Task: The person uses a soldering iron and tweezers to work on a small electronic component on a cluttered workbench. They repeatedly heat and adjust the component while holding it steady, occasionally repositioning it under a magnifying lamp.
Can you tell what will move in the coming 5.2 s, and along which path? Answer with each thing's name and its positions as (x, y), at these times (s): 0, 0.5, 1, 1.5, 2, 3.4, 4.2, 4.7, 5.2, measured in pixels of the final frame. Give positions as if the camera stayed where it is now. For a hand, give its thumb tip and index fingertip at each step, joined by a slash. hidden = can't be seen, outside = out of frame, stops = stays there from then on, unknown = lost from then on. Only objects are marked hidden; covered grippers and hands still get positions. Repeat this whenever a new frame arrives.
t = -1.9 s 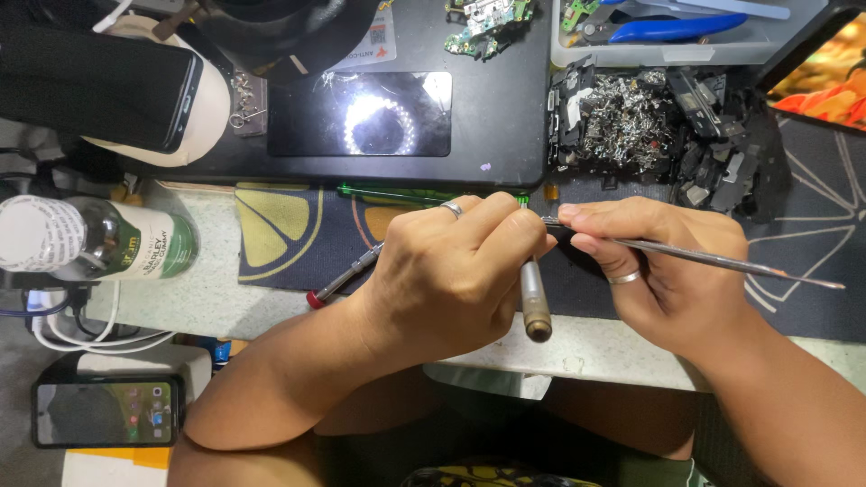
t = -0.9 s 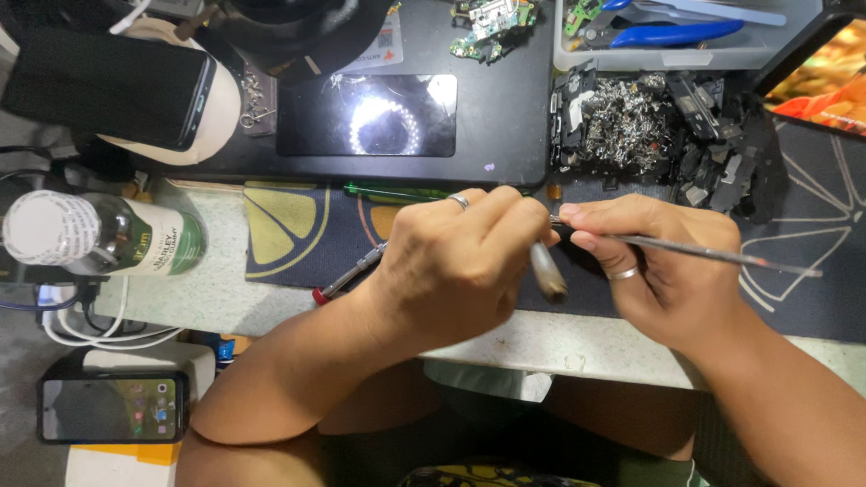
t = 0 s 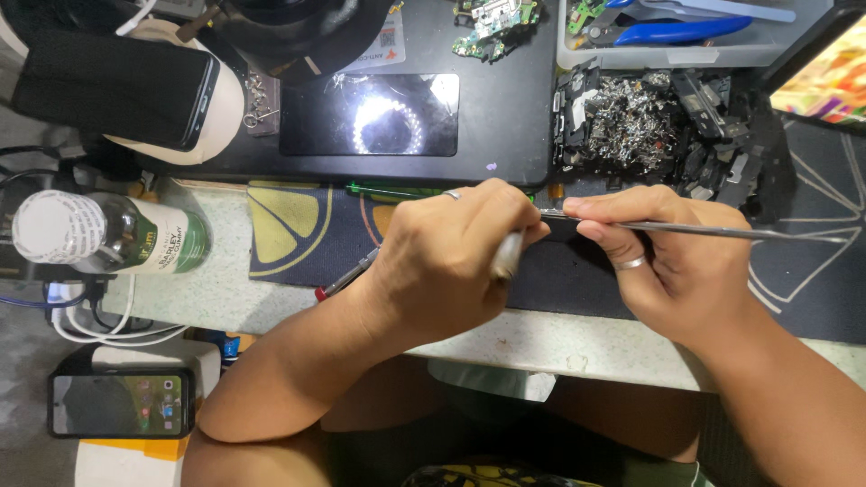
silver precision knife with brass end: (510, 249) (514, 233) (521, 236) (437, 244) (422, 235) (476, 227) (472, 246) (430, 245) (460, 280)
long thin metal pry tool: (701, 230) (691, 246) (692, 242) (701, 254) (696, 246) (704, 256) (684, 269) (688, 277) (683, 271)
small black phone body with exposed metal edge: (553, 221) (553, 218) (555, 221) (543, 226) (540, 227) (546, 229) (554, 237) (538, 238) (538, 240)
left hand: (532, 233)/(524, 224) (532, 228)/(523, 220) (504, 235)/(528, 224) (511, 245)/(482, 227) (507, 241)/(487, 224) (534, 234)/(511, 221) (539, 236)/(529, 218) (493, 238)/(470, 228) (514, 249)/(492, 240)
right hand: (587, 219)/(592, 206) (584, 226)/(588, 215) (588, 224)/(589, 213) (591, 238)/(595, 221) (589, 236)/(588, 222) (578, 236)/(585, 232) (575, 242)/(588, 237) (572, 249)/(581, 238) (568, 247)/(577, 236)

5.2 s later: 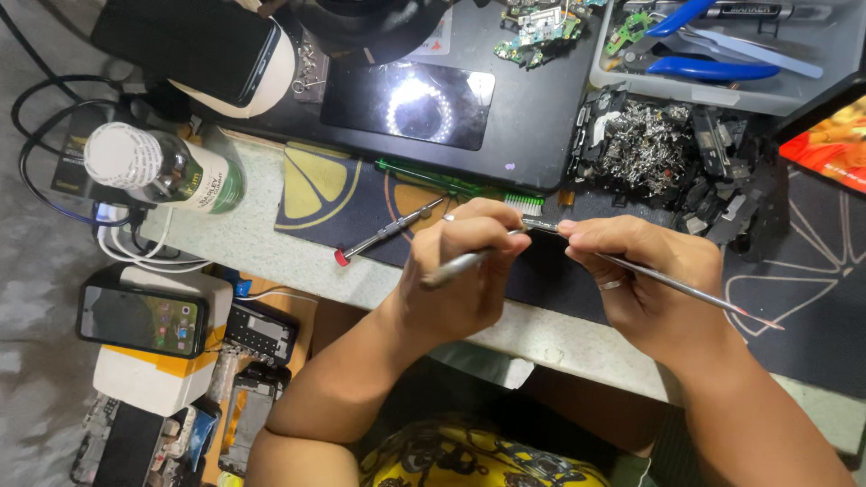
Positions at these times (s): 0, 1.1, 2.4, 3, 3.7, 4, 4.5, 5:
silver precision knife with brass end: (467, 261) (613, 270) (501, 231) (501, 238) (434, 210) (418, 241) (455, 308) (502, 326)
long thin metal pry tool: (670, 281) (672, 283) (682, 261) (683, 264) (693, 258) (702, 258) (688, 258) (698, 258)
left hand: (520, 241)/(500, 229) (563, 244)/(575, 241) (533, 227)/(525, 222) (532, 232)/(524, 223) (483, 215)/(460, 201) (451, 238)/(431, 228) (509, 270)/(477, 270) (534, 290)/(511, 296)
right hand: (570, 246)/(579, 237) (601, 265)/(585, 234) (583, 237)/(591, 231) stops

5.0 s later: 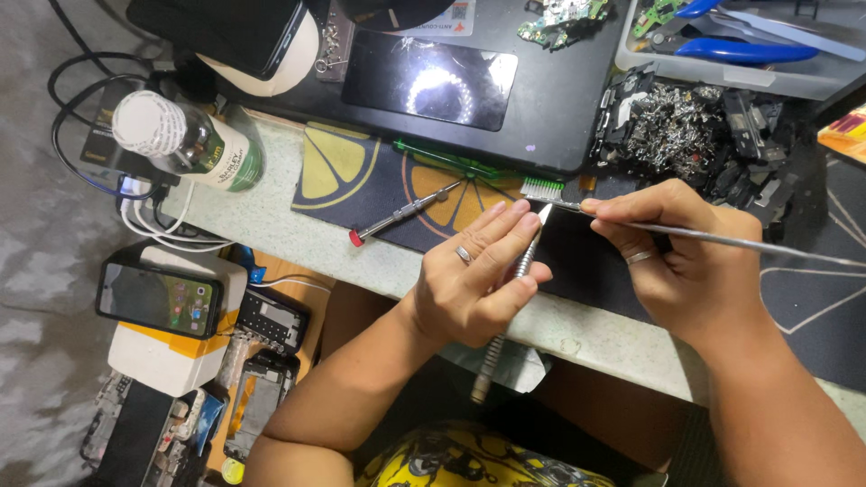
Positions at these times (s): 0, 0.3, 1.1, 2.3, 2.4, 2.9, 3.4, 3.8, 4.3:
silver precision knife with brass end: (513, 300) (496, 297) (584, 243) (571, 178) (575, 190) (551, 188) (544, 193) (469, 215) (511, 276)
long thin metal pry tool: (720, 241) (713, 232) (718, 241) (705, 251) (702, 249) (713, 247) (704, 250) (711, 236) (716, 238)
left hand: (548, 268)/(524, 269) (543, 260)/(517, 256) (568, 215)/(586, 203) (580, 197)/(569, 181) (581, 201)/(572, 186) (570, 199)/(563, 188) (570, 201)/(559, 190) (531, 211)/(517, 195) (537, 236)/(537, 224)

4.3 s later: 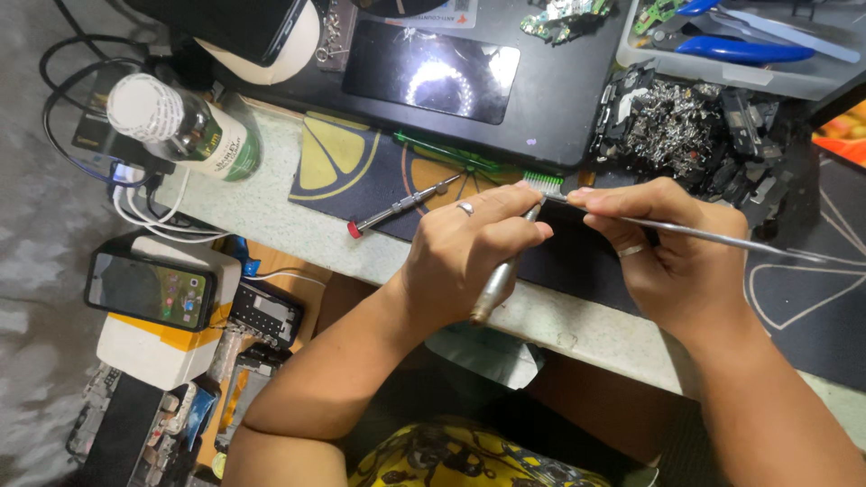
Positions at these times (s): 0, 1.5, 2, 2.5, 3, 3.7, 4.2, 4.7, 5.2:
silver precision knife with brass end: (503, 271) (483, 204) (463, 208) (543, 190) (557, 188) (535, 193) (527, 206) (510, 218) (445, 170)
long thin metal pry tool: (704, 234) (680, 236) (683, 234) (682, 234) (682, 238) (673, 236) (633, 230) (649, 247) (682, 215)
left hand: (529, 232)/(530, 219) (537, 195)/(519, 191) (526, 193)/(502, 186) (553, 191)/(544, 182) (561, 193)/(550, 179) (555, 197)/(548, 186) (556, 207)/(556, 195) (561, 218)/(550, 199) (502, 175)/(488, 152)
right hand: (591, 212)/(596, 204) (587, 209)/(590, 204) (581, 211)/(585, 201) (585, 210)/(587, 201) (582, 211)/(590, 201) (583, 211)/(585, 201) (584, 230)/(595, 214) (579, 233)/(585, 217) (597, 210)/(593, 206)

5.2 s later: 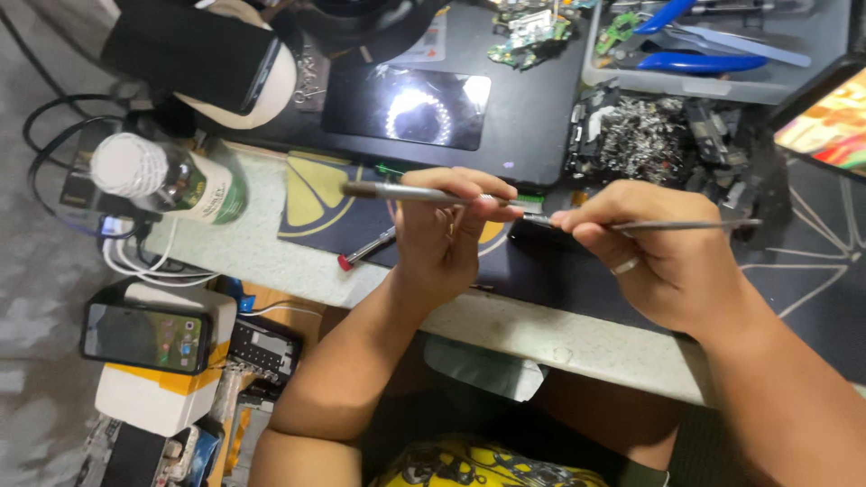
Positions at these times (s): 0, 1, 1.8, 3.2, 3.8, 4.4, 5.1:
silver precision knife with brass end: (430, 198) (466, 276) (490, 310) (459, 290) (515, 253) (518, 207) (545, 206)
long thin metal pry tool: (658, 225) (655, 214) (656, 215) (645, 224) stops
left hand: (486, 199)/(470, 178) (513, 237)/(497, 231) (529, 256)/(507, 257) (512, 249)/(496, 245) (510, 240)/(522, 226) (529, 215)/(526, 209) (541, 218)/(530, 206)
right hand: (578, 225)/(574, 221) (571, 223)/(569, 219) (570, 224)/(568, 220) (562, 230)/(566, 227) stops

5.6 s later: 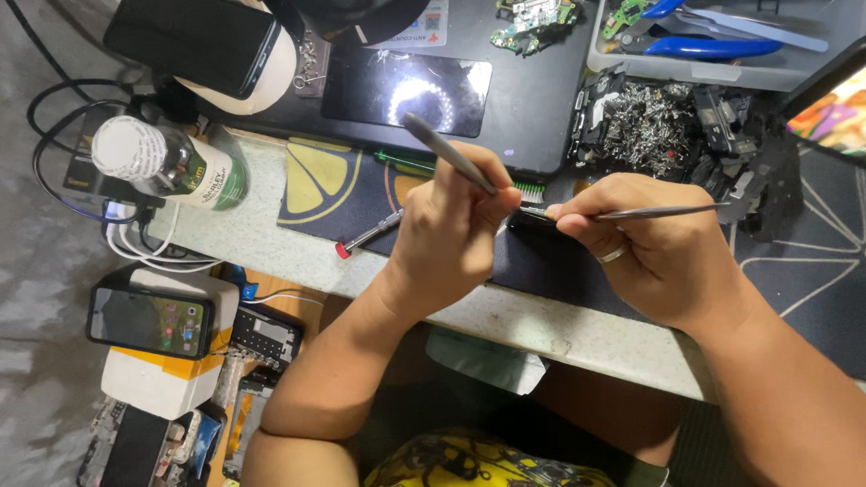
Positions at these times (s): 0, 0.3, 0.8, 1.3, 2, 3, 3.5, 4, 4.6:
silver precision knife with brass end: (460, 161) (463, 166) (489, 182) (434, 172) (428, 179) (426, 186) (423, 189) (428, 195) (431, 190)
long thin metal pry tool: (647, 212) (644, 213) (642, 214) (645, 207) (653, 210) (644, 230) (645, 218) (636, 219) (627, 221)
left hand: (509, 191)/(492, 170) (514, 193)/(495, 178) (526, 198)/(512, 191) (501, 195)/(481, 189) (492, 200)/(470, 188) (490, 205)/(470, 191) (485, 204)/(466, 192) (495, 203)/(472, 197) (498, 199)/(475, 195)
right hand: (566, 221)/(571, 219) (563, 220)/(569, 215) (566, 220)/(571, 218) (565, 217)/(568, 214) (566, 213)/(561, 205) (557, 227)/(554, 218) stops

